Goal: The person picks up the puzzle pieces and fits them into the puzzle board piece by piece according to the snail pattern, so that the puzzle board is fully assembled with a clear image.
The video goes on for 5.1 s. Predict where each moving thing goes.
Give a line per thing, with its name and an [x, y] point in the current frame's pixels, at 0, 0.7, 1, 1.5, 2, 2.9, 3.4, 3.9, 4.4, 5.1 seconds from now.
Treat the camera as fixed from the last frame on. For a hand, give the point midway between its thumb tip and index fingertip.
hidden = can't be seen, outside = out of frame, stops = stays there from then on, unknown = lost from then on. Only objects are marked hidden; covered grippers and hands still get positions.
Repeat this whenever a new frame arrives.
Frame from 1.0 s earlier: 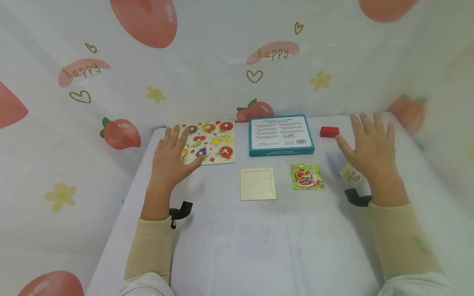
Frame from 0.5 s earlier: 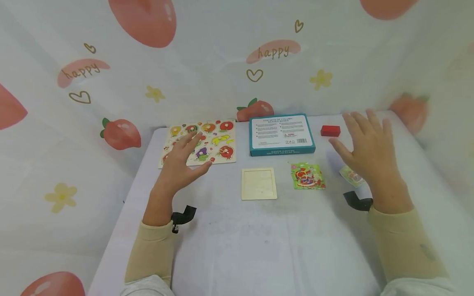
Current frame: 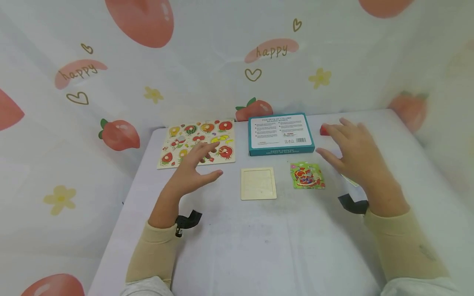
left hand: [218, 158] [232, 167] [236, 174] [241, 182] stops
right hand: [321, 140] [299, 157] [290, 162] [291, 163] [294, 166] stops

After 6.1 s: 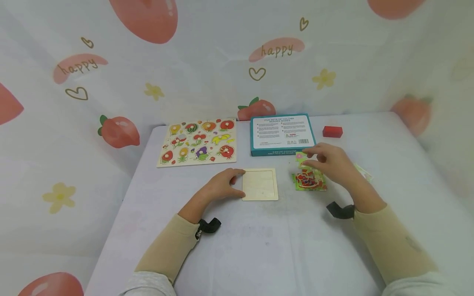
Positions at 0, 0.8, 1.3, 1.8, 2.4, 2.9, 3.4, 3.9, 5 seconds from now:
green corner puzzle piece with pink flower: [301, 158] [298, 149] [280, 151] [263, 154] [249, 165] [247, 172] [249, 175] stops
right hand: [302, 159] [299, 151] [281, 152] [264, 155] [248, 165] [246, 171] [249, 175] [250, 176] [248, 172]

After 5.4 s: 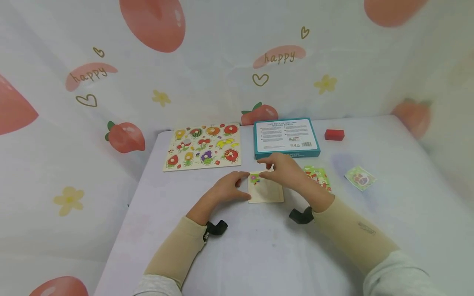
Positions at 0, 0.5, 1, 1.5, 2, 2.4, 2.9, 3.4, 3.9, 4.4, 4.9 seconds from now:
green edge puzzle piece with red tab: [310, 169] [310, 169] [310, 169] [310, 169] [310, 169] [310, 169] [308, 168] [307, 169] [307, 170] [310, 164] [306, 158]
right hand: [256, 170] [266, 167] [284, 161] [301, 156] [311, 161] [312, 167] [311, 170] [310, 170] [308, 173] [310, 167] [308, 161]

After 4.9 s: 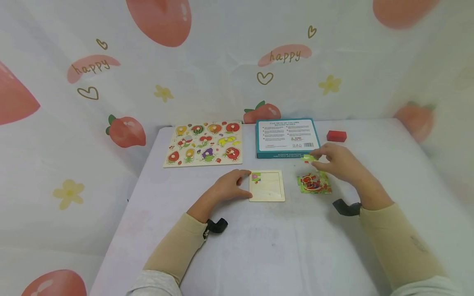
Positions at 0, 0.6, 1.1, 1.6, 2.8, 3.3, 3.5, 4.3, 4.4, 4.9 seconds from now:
green edge puzzle piece with red tab: [309, 159] [296, 154] [277, 155] [267, 163] [264, 177] stops
right hand: [310, 161] [298, 157] [278, 158] [268, 166] [264, 179] stops

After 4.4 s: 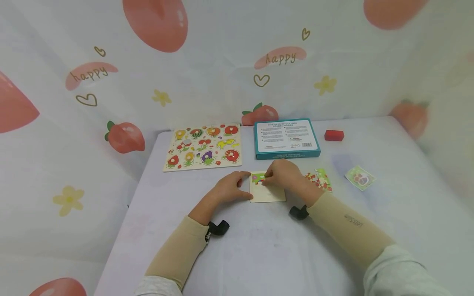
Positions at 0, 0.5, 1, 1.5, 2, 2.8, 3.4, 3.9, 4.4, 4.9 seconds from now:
right hand: [263, 183] [261, 182] [261, 175] [272, 172] [292, 165] [318, 168] [319, 174] [320, 175] [323, 176] [325, 169]

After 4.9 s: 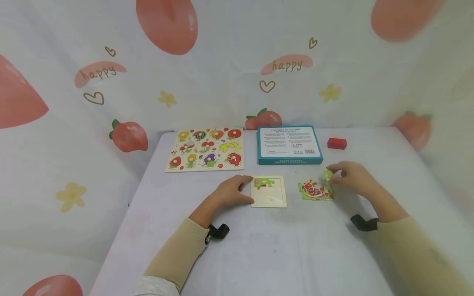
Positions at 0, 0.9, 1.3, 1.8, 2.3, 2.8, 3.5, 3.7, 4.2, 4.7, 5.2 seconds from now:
light green corner puzzle piece: [328, 175] [312, 155] [297, 159] [283, 170] [278, 176] [277, 181] stops
right hand: [327, 176] [313, 157] [297, 160] [283, 169] [277, 176] [275, 181] [277, 184] [277, 187] [277, 184] [288, 181] [302, 187]

